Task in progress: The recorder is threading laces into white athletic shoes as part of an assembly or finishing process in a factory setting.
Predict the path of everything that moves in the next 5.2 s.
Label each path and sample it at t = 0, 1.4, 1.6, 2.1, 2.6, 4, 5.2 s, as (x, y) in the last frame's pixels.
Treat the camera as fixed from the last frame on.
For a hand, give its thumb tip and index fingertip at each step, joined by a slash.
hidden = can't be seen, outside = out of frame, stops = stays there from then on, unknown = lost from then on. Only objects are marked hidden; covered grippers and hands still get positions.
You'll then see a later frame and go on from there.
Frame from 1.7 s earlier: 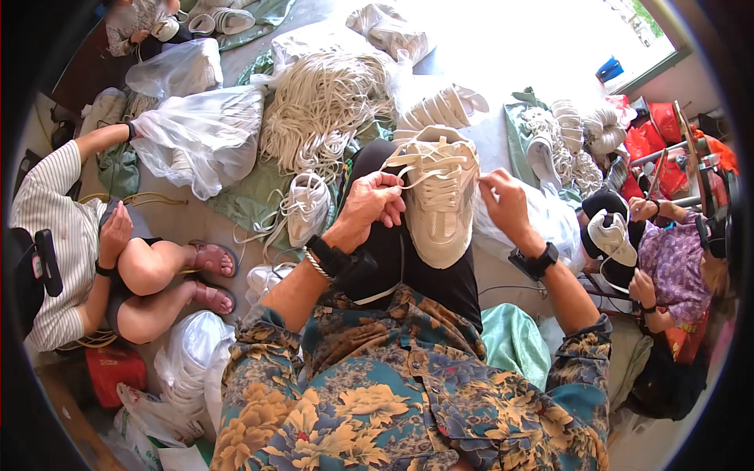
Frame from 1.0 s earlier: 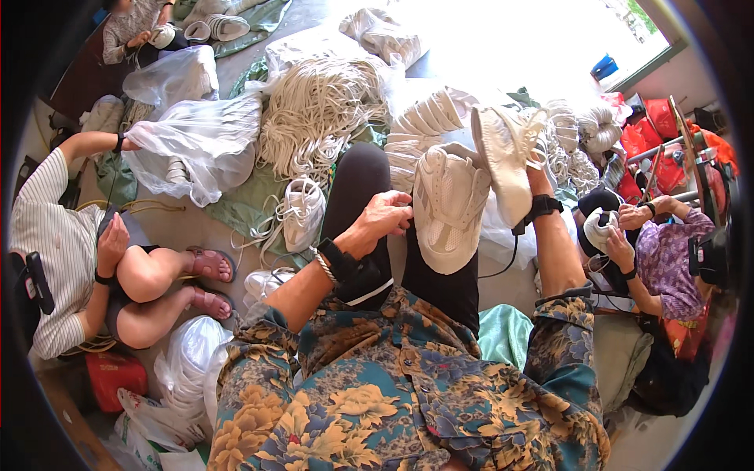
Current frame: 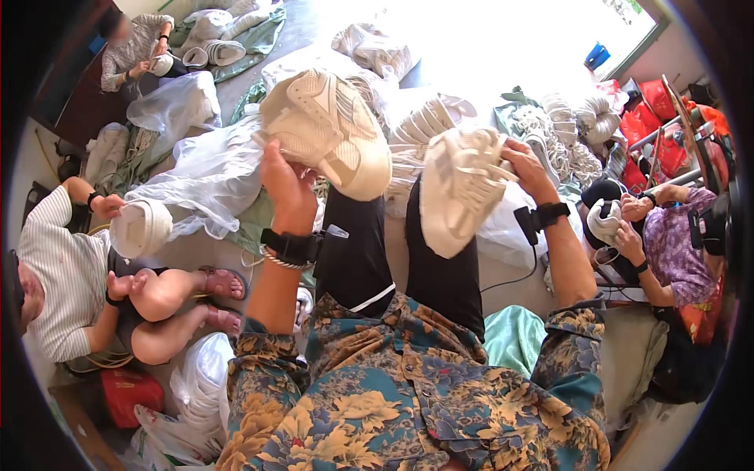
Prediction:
white laced sneaker: (459, 191) (280, 305) stops
white athletic sneaker: (328, 133) (423, 157) (443, 191) (450, 205) (462, 208) (434, 214) (429, 202)
left hand: (281, 137)/(293, 131) (358, 138)/(358, 132) (407, 149)/(388, 143) (427, 167)/(411, 152) (457, 199)/(426, 179) (433, 227)/(418, 213) (374, 249)/(377, 243)
right hand: (502, 155)/(495, 145) (508, 164)/(503, 155) (475, 171)/(470, 168) (497, 161)/(490, 157) (469, 168)/(473, 139) (423, 184)/(427, 140) (403, 244)/(397, 234)

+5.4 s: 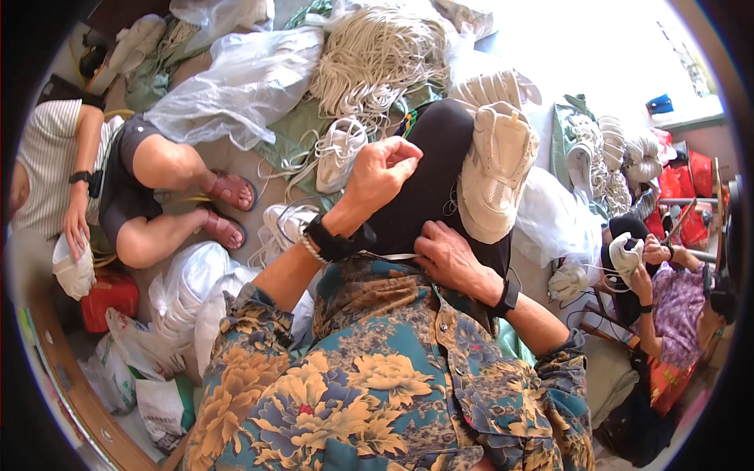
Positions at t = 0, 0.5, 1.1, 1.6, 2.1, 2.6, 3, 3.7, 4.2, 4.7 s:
flat white shoelace: (398, 256) (537, 212) (541, 201) (508, 205) (516, 196) (506, 198) (500, 193) (490, 197) (490, 192) (488, 176)
left hand: (416, 164)/(421, 162) (463, 175)/(461, 198) (382, 118)/(384, 135) (509, 199)/(497, 217) (503, 191)/(492, 210) (510, 195)/(498, 214) (494, 186)/(490, 202) (485, 197)/(479, 195) (487, 198)/(480, 195) (480, 164)/(469, 176)
right hand: (420, 259)/(423, 249) (583, 240)/(576, 241) (667, 300)/(670, 292) (512, 216)/(508, 198) (533, 203)/(524, 204) (512, 204)/(508, 198) (506, 198)/(502, 193) (494, 200)/(492, 191) (491, 200)/(491, 191) (501, 182)/(500, 177)

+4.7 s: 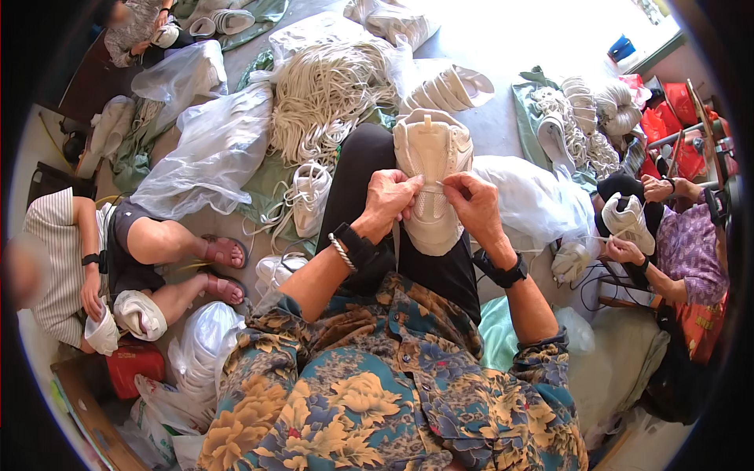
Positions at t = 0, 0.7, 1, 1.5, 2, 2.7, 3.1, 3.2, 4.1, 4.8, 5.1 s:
flat white shoelace: (432, 186) (432, 189) (436, 189) (435, 188) (435, 187) (439, 187) (393, 180) (386, 184) (426, 181) (441, 177) (446, 176)
left hand: (422, 176)/(415, 191) (424, 178)/(418, 190) (426, 180)/(419, 192) (426, 181)/(421, 191) (427, 181)/(421, 190) (427, 175)/(423, 173) (245, 199)/(242, 194) (226, 213)/(223, 212) (231, 211)/(235, 209) (193, 279)/(194, 285) (195, 307)/(195, 309)
right hand: (448, 188)/(447, 183) (448, 179)/(451, 180) (451, 180)/(454, 182) (449, 179)/(452, 181) (447, 180)/(444, 178) (451, 177)/(450, 176) (481, 209)/(480, 192) (476, 215)/(475, 198) (581, 182)/(575, 177) (678, 312)/(677, 313) (657, 357)/(657, 357)

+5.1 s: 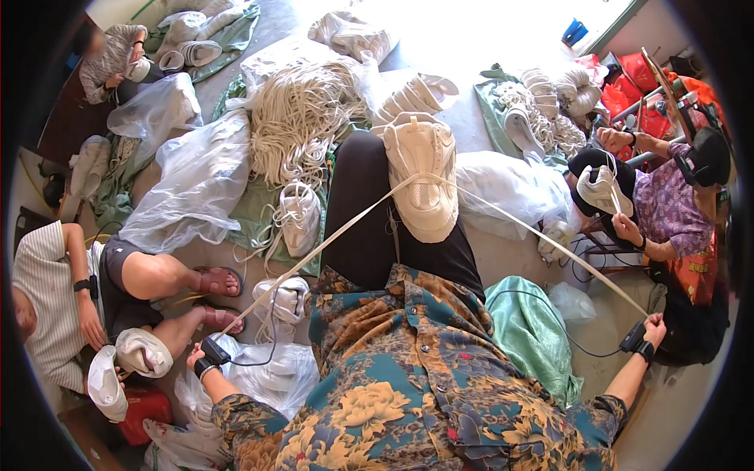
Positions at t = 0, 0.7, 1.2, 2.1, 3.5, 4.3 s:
left hand: (196, 343)/(196, 345) (208, 290)/(211, 293) (393, 183)/(398, 195) (399, 182)/(391, 190) stops
right hand: (659, 306)/(659, 307) (651, 338)/(655, 335) (612, 314)/(611, 311) (439, 183)/(436, 180) (440, 181)/(441, 174) (440, 179)/(438, 173)

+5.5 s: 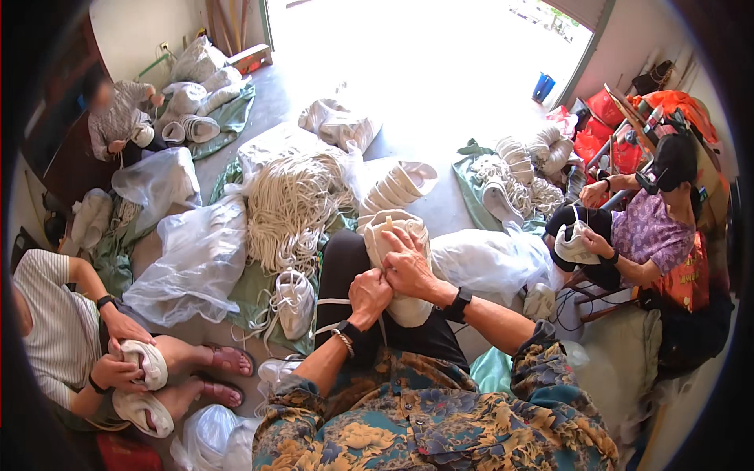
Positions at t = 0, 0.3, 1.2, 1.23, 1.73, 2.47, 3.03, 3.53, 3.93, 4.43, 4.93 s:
flat white shoelace: (379, 309) (379, 304) (388, 280) (388, 280) (405, 261) (405, 273) (415, 268) stops
left hand: (385, 272)/(382, 276) (381, 268)/(378, 255) (384, 273)/(382, 265) (384, 273)/(382, 266) (400, 258)/(401, 265) (399, 266)/(404, 255) (412, 265)/(413, 260) (420, 256)/(416, 267) (419, 260)/(415, 265) (425, 258)/(417, 257) (410, 262)/(408, 267)
right hand: (388, 270)/(387, 265) (391, 269)/(387, 263) (391, 256)/(389, 247) (391, 247)/(391, 240) (416, 239)/(415, 239) (425, 272)/(419, 262) (428, 274)/(418, 261) (428, 270)/(422, 263) (425, 269)/(420, 263) (423, 269)/(423, 261) (420, 262)/(420, 259)

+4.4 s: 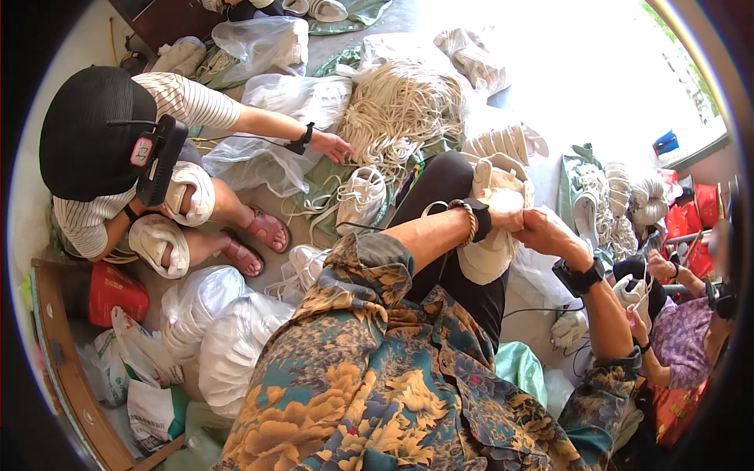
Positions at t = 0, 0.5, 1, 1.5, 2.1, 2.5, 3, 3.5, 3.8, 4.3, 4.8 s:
flat white shoelace: (507, 233) (505, 229) (507, 227) (466, 193) (470, 204) (480, 204) (487, 207) (488, 200) (484, 210) (497, 202) (490, 215)
left hand: (519, 223)/(511, 218) (506, 219)/(502, 223) (510, 219)/(508, 221) (420, 129)/(414, 131) (461, 168)/(457, 172) (471, 172)/(466, 179) (476, 168)/(491, 190) (487, 173)/(505, 194) (500, 188)/(493, 193) (486, 164)/(487, 155) (478, 180)/(489, 167)
right hand: (513, 233)/(515, 226) (516, 224)/(516, 222) (513, 231)/(514, 224) (511, 225)/(511, 223) (502, 213)/(517, 219) (519, 206)/(524, 209) (506, 206)/(500, 206) (498, 204)/(496, 200) (497, 205)/(497, 200) (524, 177)/(523, 176) (505, 172)/(502, 173)

